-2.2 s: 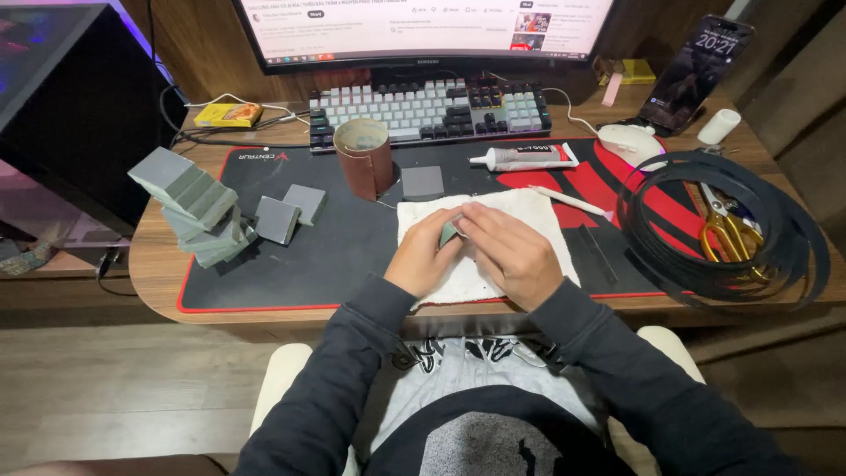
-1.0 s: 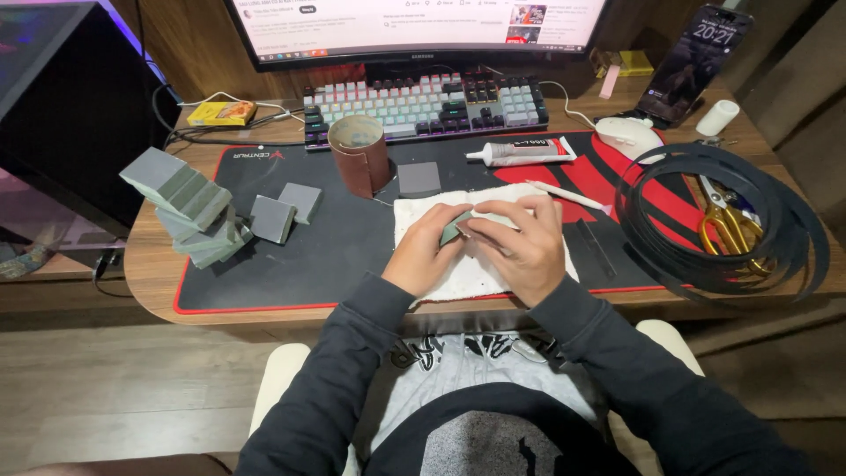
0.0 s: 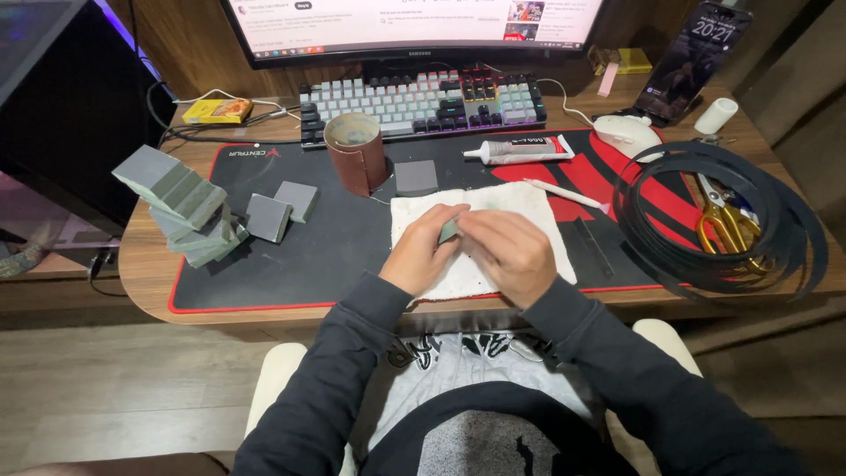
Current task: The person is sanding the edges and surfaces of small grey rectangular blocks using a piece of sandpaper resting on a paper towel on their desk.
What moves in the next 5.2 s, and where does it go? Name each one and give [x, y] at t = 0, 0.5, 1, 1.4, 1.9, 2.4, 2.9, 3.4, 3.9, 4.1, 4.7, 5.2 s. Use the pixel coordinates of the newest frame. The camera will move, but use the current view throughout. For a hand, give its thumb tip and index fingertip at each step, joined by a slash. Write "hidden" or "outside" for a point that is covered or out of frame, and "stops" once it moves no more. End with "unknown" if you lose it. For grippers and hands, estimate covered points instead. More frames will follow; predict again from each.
right hand: [460, 233]/[455, 222] [462, 231]/[455, 223] [460, 236]/[449, 225] [474, 225]/[464, 216] [488, 214]/[478, 205] [484, 215]/[479, 207] [482, 220]/[473, 212] [481, 223]/[477, 216] [479, 220]/[474, 212] [477, 221]/[474, 213] [477, 219]/[472, 210] [482, 226]/[474, 216]

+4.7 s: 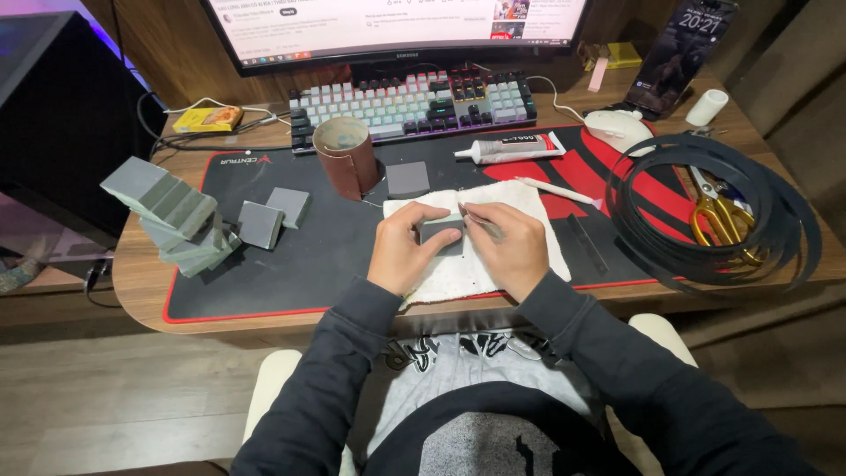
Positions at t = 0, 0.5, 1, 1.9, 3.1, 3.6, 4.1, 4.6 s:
small piece of sandpaper: [476, 219] [478, 225] [468, 217] [472, 214] [467, 230] [495, 211] stops
left hand: [457, 233]/[448, 212] [457, 233]/[447, 212] [447, 221]/[440, 201] [455, 231]/[439, 207] [455, 234]/[438, 214] [451, 231]/[433, 198] [438, 213]/[430, 193] [451, 228]/[436, 220]
right hand: [469, 219]/[464, 211] [474, 226]/[466, 217] [471, 217]/[461, 208] [475, 213]/[465, 203] [466, 231]/[458, 220] [490, 208]/[482, 200] [486, 212]/[479, 205] [487, 215]/[479, 207]

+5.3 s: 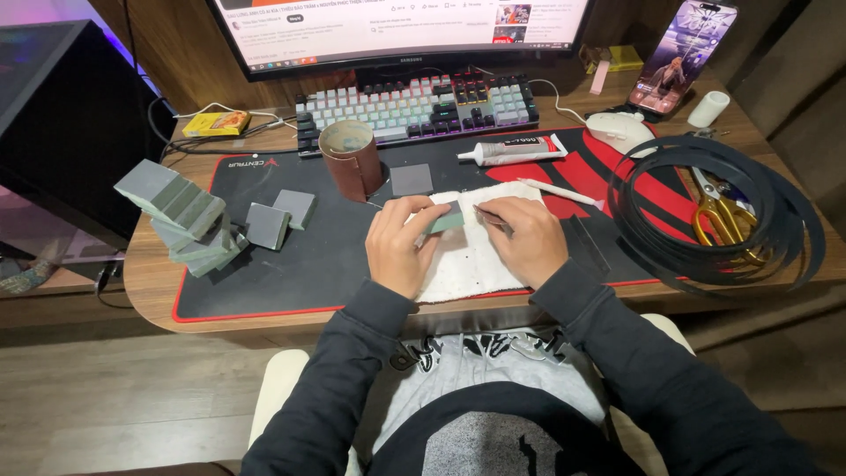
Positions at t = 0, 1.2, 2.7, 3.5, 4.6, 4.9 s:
small piece of sandpaper: [492, 218] [492, 216] [477, 226] [480, 224] [477, 222] [473, 221]
left hand: [440, 222]/[445, 209] [449, 222]/[435, 203] [461, 234]/[451, 215] [459, 235]/[452, 216] [462, 240]/[447, 228] [461, 243]/[446, 231]

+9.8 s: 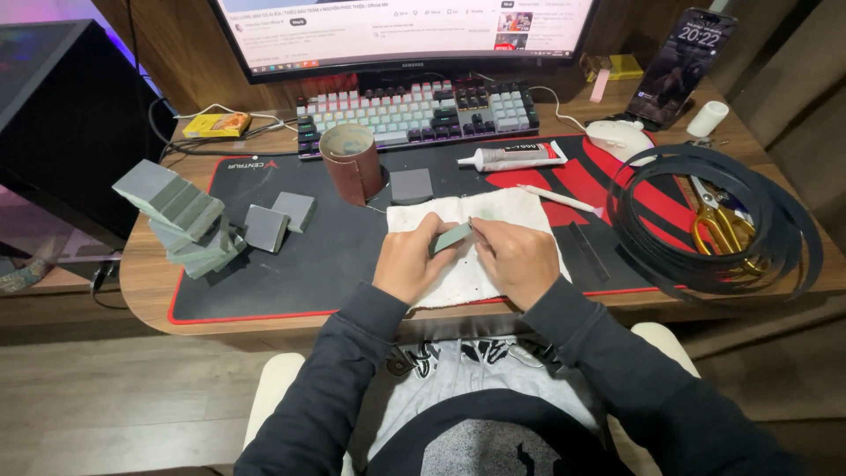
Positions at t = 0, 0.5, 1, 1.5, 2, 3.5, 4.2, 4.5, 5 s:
grey block with green edges: [451, 237] [446, 222] [445, 219] [449, 224] [438, 230] [437, 225] [436, 224] stops
small piece of sandpaper: [476, 229] [500, 212] [495, 215] [492, 215] [491, 219] stops
left hand: [457, 252]/[445, 237] [461, 233]/[444, 217] [459, 229]/[439, 217] [448, 225]/[448, 235] [445, 236]/[446, 240] [438, 215]/[439, 199] [445, 221]/[427, 199] [438, 212]/[424, 204] [431, 211]/[419, 213]
right hand: [480, 238]/[473, 227] [496, 215]/[489, 204] [490, 217]/[484, 207] [487, 219]/[481, 207] [486, 220]/[479, 210] stops

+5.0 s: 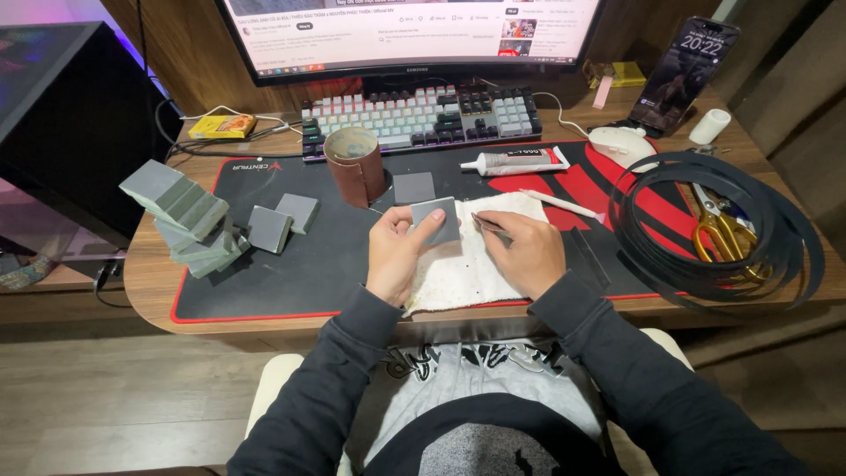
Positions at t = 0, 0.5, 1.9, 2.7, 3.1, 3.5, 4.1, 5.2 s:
grey block with green edges: [435, 222] [449, 229] [450, 239] [454, 238] [453, 236] [452, 237] [452, 238] [452, 247]
small piece of sandpaper: [492, 226] [490, 225] [469, 222] [487, 218] [475, 219] [469, 222] [467, 224] [462, 238]
left hand: [436, 214]/[423, 216] [446, 225]/[433, 211] [453, 244]/[448, 230] [454, 244]/[450, 228] [455, 244]/[449, 227] [452, 244]/[448, 228] [452, 243]/[446, 227] [463, 261]/[456, 234]
right hand: [486, 228]/[479, 218] [485, 228]/[478, 218] [479, 228]/[465, 218] [504, 216]/[480, 208] [492, 219]/[468, 215] [482, 225]/[462, 224] [476, 230]/[460, 226] [469, 245]/[466, 237]

